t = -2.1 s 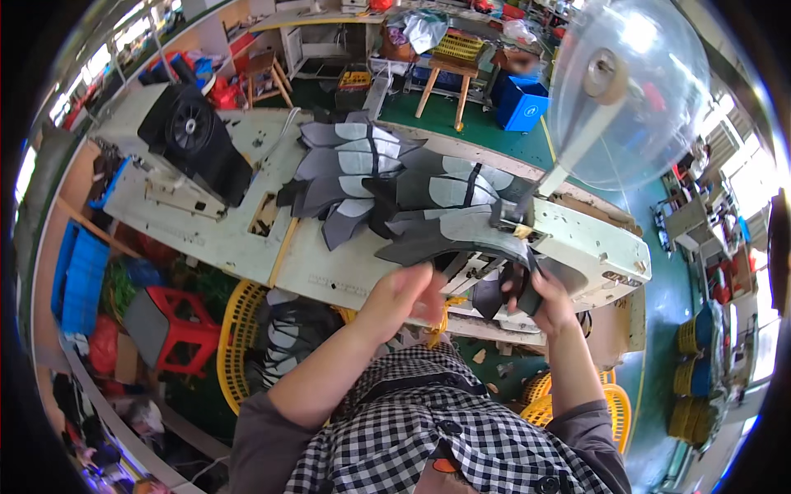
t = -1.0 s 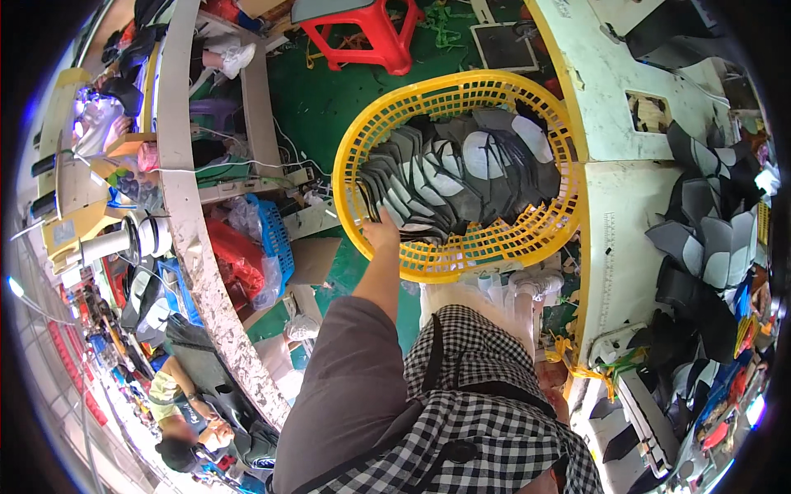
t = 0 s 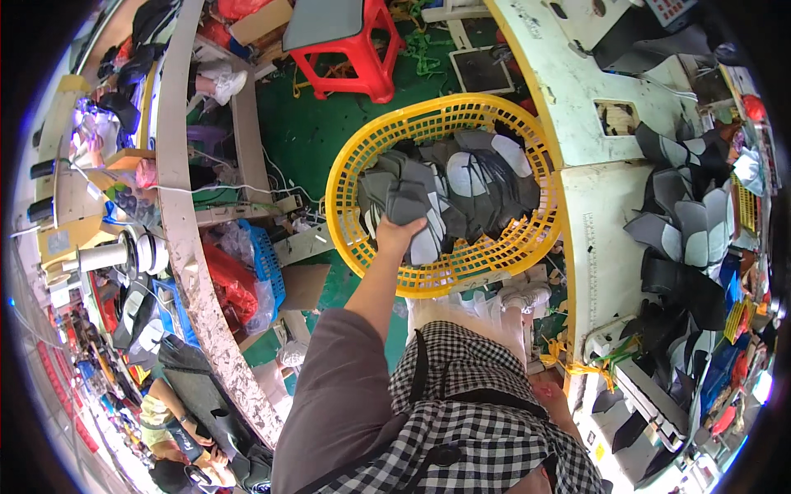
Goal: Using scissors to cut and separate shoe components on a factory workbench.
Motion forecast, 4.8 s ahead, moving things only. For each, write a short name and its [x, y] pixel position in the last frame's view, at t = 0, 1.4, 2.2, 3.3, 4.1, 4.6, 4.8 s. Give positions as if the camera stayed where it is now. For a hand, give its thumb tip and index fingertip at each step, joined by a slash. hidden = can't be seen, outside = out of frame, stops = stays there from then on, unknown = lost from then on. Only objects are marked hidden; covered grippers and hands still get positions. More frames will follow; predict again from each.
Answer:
stack of untaped grey shoe uppers: [408, 201] [628, 419] [685, 381] [633, 426] [690, 361] [651, 417] [660, 447]
left hand: [423, 219]/[401, 210] [630, 427]/[674, 406] [688, 394]/[698, 369] [647, 431]/[683, 414] [689, 381]/[705, 343] [643, 455]/[675, 431] [646, 463]/[673, 437]
right hand: [535, 388]/[534, 388] [566, 437]/[603, 425] [654, 446]/[651, 432] [573, 451]/[607, 432] [663, 435]/[660, 423] [583, 452]/[608, 421] [615, 461]/[627, 440]

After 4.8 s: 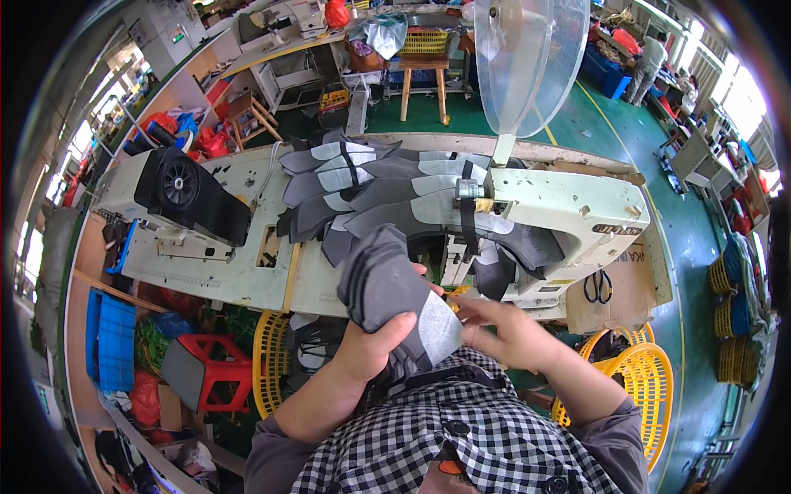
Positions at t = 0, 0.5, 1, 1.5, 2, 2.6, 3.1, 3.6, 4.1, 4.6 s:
stack of untaped grey shoe uppers: [402, 303] [397, 297] [406, 302] [402, 290] [387, 256] [386, 243] [382, 294] [394, 263] [390, 252] [389, 253]
left hand: [416, 320]/[419, 269] [413, 318]/[418, 271] [432, 322]/[430, 280] [420, 295]/[418, 254] [392, 255]/[371, 229] [398, 237]/[381, 223] [406, 289]/[391, 259] [401, 270]/[390, 244] [390, 248]/[395, 239] [390, 243]/[396, 235]
right hand: [468, 327]/[461, 304] [500, 241]/[493, 222] [469, 335]/[458, 286] [459, 368]/[454, 337] [525, 266]/[519, 255] [510, 226]/[503, 216] [438, 363]/[439, 309] [522, 303]/[531, 286] [518, 233]/[508, 229] [515, 247]/[502, 241]

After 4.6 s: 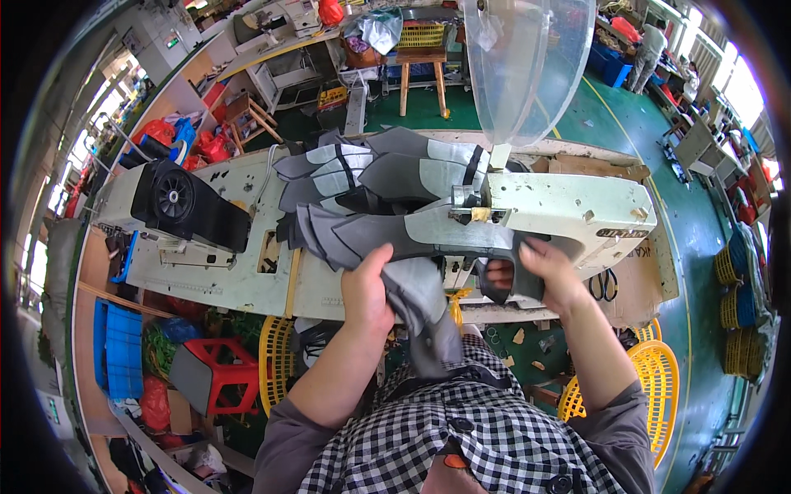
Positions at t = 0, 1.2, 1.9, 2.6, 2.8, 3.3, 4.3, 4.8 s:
stack of untaped grey shoe uppers: [389, 259] [396, 252] [340, 299] hidden hidden hidden hidden hidden
chain of grey shoe uppers joined by black tape: [435, 175] [435, 175] [435, 175] [414, 194] [425, 177] [412, 182] [401, 192] [375, 147]
left hand: [390, 250]/[396, 240] [406, 247]/[397, 232] [365, 301]/[335, 284] [432, 259]/[447, 244] [441, 195]/[454, 202] [339, 184]/[350, 179] [371, 242]/[391, 237] [334, 172]/[351, 174]
right hand: [520, 253]/[507, 244] [520, 243]/[512, 243] [523, 303]/[512, 309] [550, 235]/[522, 239] [538, 226]/[520, 224] [508, 298]/[497, 296] [484, 233]/[491, 205] [424, 213]/[444, 178]

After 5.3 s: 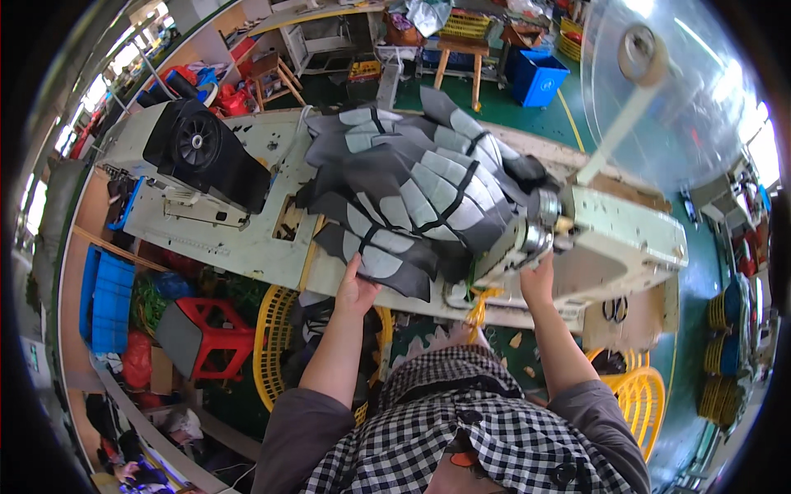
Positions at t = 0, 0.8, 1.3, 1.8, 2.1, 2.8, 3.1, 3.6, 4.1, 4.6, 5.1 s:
black-handled scissors: [615, 308] [617, 303] [564, 352] [437, 171] [461, 142] [398, 248] [402, 287] [407, 273] [413, 268] [412, 261] [428, 258]
chain of grey shoe uppers joined by black tape: [426, 204] [408, 190] [428, 192] [421, 180] [435, 169] [432, 202] [432, 207] [439, 203] [444, 200] [447, 197] [450, 194]
stack of taped grey shoe uppers: hidden hidden hidden hidden hidden hidden [358, 276] [343, 250] [360, 262] [373, 252] [370, 238]
left hand: [357, 254]/[367, 249] [352, 260]/[352, 251] [368, 251]/[359, 237] [380, 218]/[379, 206] [399, 196]/[400, 185] [364, 259]/[368, 255] [354, 259]/[363, 255] [364, 258]/[363, 245] [354, 247]/[352, 235] [367, 243]/[376, 236] [372, 233]/[364, 224]
right hand: [518, 265]/[532, 241] [607, 308]/[616, 303] [555, 347]/[561, 339] [446, 196]/[461, 178] [454, 158]/[468, 150] [414, 262]/[416, 261] [419, 292]/[423, 315] [417, 283]/[419, 304] [422, 278]/[423, 299] [415, 267]/[418, 291] [429, 264]/[431, 286]

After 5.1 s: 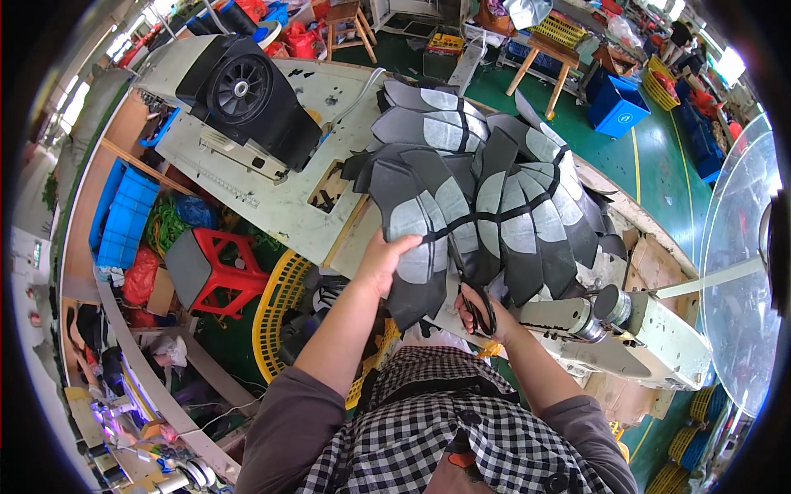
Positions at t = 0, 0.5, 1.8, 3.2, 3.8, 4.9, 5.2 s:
black-handled scissors: [468, 289] [465, 284] [498, 280] [471, 327] [454, 300] [503, 304] [497, 297]
chain of grey shoe uppers joined by black tape: [507, 214] [515, 210] [539, 203] [521, 215] [505, 219] [532, 208] [533, 203]
stack of taped grey shoe uppers: [412, 241] [417, 246] [470, 205] [414, 201] [404, 260] [440, 233] [454, 222]
left hand: [415, 238]/[409, 222] [421, 244]/[418, 236] [480, 210]/[485, 205] [409, 199]/[435, 194] [384, 250]/[411, 245] [433, 251]/[437, 220] [451, 224]/[461, 222]
right hand: [464, 285]/[458, 306] [458, 280]/[457, 297] [495, 268]/[482, 289] [465, 340]/[456, 337] [456, 296]/[443, 322] [499, 295]/[482, 315] [493, 286]/[478, 313]

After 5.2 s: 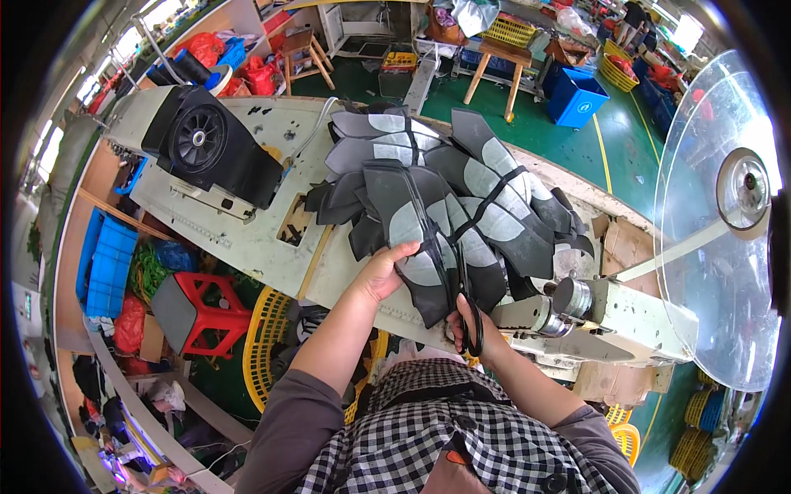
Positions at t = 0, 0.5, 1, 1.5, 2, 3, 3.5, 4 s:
black-handled scissors: [467, 305] [445, 292] [476, 297] [445, 294] [456, 342] [519, 377] [509, 390] [533, 391]
chain of grey shoe uppers joined by black tape: [492, 207] [486, 209] [493, 198] [493, 198] [493, 198] [501, 181] [515, 178] [526, 178]
stack of taped grey shoe uppers: [414, 238] [393, 241] [427, 238] [399, 249] [290, 253] stops
left hand: [411, 241]/[422, 238] [385, 246]/[395, 235] [419, 231]/[438, 229] [390, 266]/[399, 242] [264, 252]/[251, 243] [503, 164]/[511, 174] [498, 141]/[498, 162] [498, 110]/[516, 109]
right hand: [460, 295]/[451, 322] [452, 286]/[433, 313] [471, 280]/[453, 307] [439, 285]/[433, 308] [445, 352]/[449, 364] [504, 399]/[520, 392] [504, 413]/[515, 398] [520, 410]/[535, 405]

